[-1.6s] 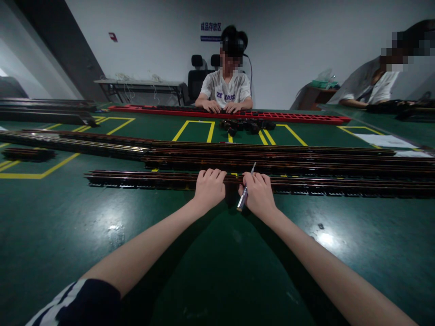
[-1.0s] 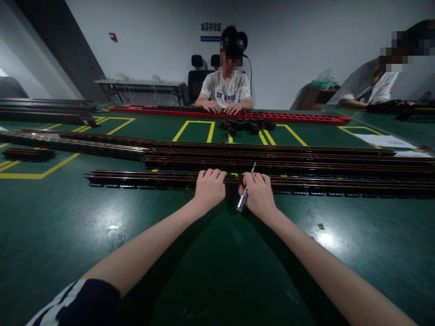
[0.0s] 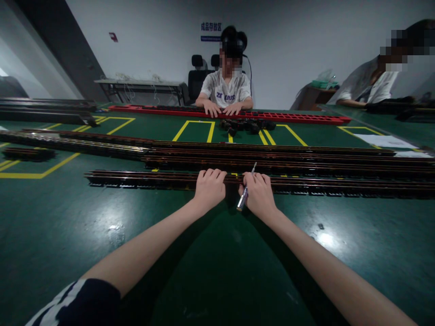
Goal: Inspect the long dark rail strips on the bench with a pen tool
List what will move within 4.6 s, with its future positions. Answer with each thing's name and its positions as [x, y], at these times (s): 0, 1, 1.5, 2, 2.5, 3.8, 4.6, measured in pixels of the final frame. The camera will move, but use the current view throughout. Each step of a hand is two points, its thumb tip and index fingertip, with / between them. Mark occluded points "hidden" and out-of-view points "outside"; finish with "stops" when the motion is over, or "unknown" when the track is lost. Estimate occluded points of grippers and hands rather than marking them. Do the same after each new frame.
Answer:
long dark rail strip: [262, 183] [273, 184] [273, 184] [278, 184] [292, 186] [303, 186] [307, 188]
silver pen tool: [245, 191] [248, 188] [246, 188] [246, 186] [247, 187] [253, 184] [250, 188]
left hand: [221, 180]/[225, 175] [222, 180]/[228, 174] [222, 181]/[227, 175] [222, 180]/[227, 174] [211, 183]/[205, 170] [211, 180]/[208, 170] [192, 181]/[186, 170]
right hand: [243, 185]/[242, 183] [249, 188]/[244, 182] [241, 184]/[242, 182] [242, 183]/[243, 182] [248, 185]/[244, 180] [257, 189]/[251, 180] [254, 188]/[247, 184]

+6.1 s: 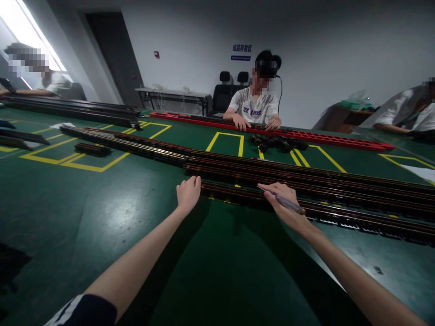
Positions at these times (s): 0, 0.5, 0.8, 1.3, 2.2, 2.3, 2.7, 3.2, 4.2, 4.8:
long dark rail strip: [315, 210] [298, 206] stops
silver pen tool: [285, 202] [231, 168] [228, 168] [227, 170] [226, 172] [226, 172] [227, 172] [230, 171] [230, 169] [233, 169]
right hand: [266, 191]/[258, 187] [217, 172]/[218, 174] [214, 169]/[217, 173] [215, 171]/[218, 174] [216, 172]/[217, 176] [216, 173]/[217, 176] [215, 174]/[217, 177] [219, 171]/[222, 176] [220, 169]/[221, 174] [223, 169]/[224, 175]

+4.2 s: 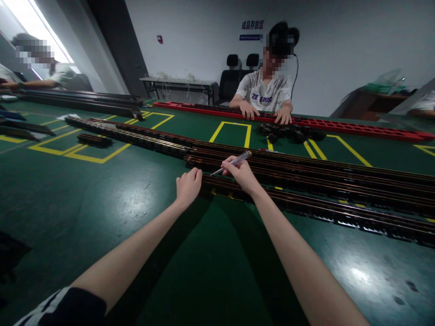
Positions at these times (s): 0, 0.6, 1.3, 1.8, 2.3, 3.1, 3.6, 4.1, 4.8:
silver pen tool: [233, 162] [236, 162] [245, 167] [248, 167] [249, 166] stops
left hand: [198, 171]/[201, 180] [198, 172]/[201, 181] [198, 172]/[201, 180] [199, 171]/[200, 181] [198, 172]/[201, 181] [200, 172]/[205, 171] [211, 185]/[218, 178] [204, 182]/[216, 176] [214, 187]/[220, 178]
right hand: [221, 161]/[223, 167] [225, 162]/[226, 168] [233, 167]/[235, 172] [236, 166]/[237, 171] [238, 166]/[240, 171] [241, 165]/[241, 171] [241, 165]/[241, 170] [240, 166]/[240, 171] [239, 160]/[240, 171]

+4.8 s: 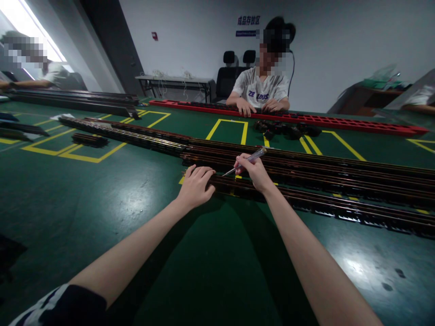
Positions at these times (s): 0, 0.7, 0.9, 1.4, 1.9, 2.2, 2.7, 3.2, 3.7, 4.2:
left hand: [211, 183]/[216, 175] [213, 182]/[215, 174] [212, 182]/[215, 174] [212, 181]/[216, 175] [211, 181]/[215, 175] [209, 180]/[216, 176] [202, 180]/[213, 174] [205, 182]/[217, 174] [215, 185]/[218, 175] [218, 185]/[217, 175]
right hand: [234, 156]/[236, 167] [234, 158]/[239, 167] [236, 159]/[240, 167] [242, 161]/[244, 168] [239, 150]/[242, 167] [235, 152]/[238, 168] [234, 154]/[240, 168] [238, 156]/[240, 169] [242, 155]/[243, 168] [242, 155]/[244, 168]

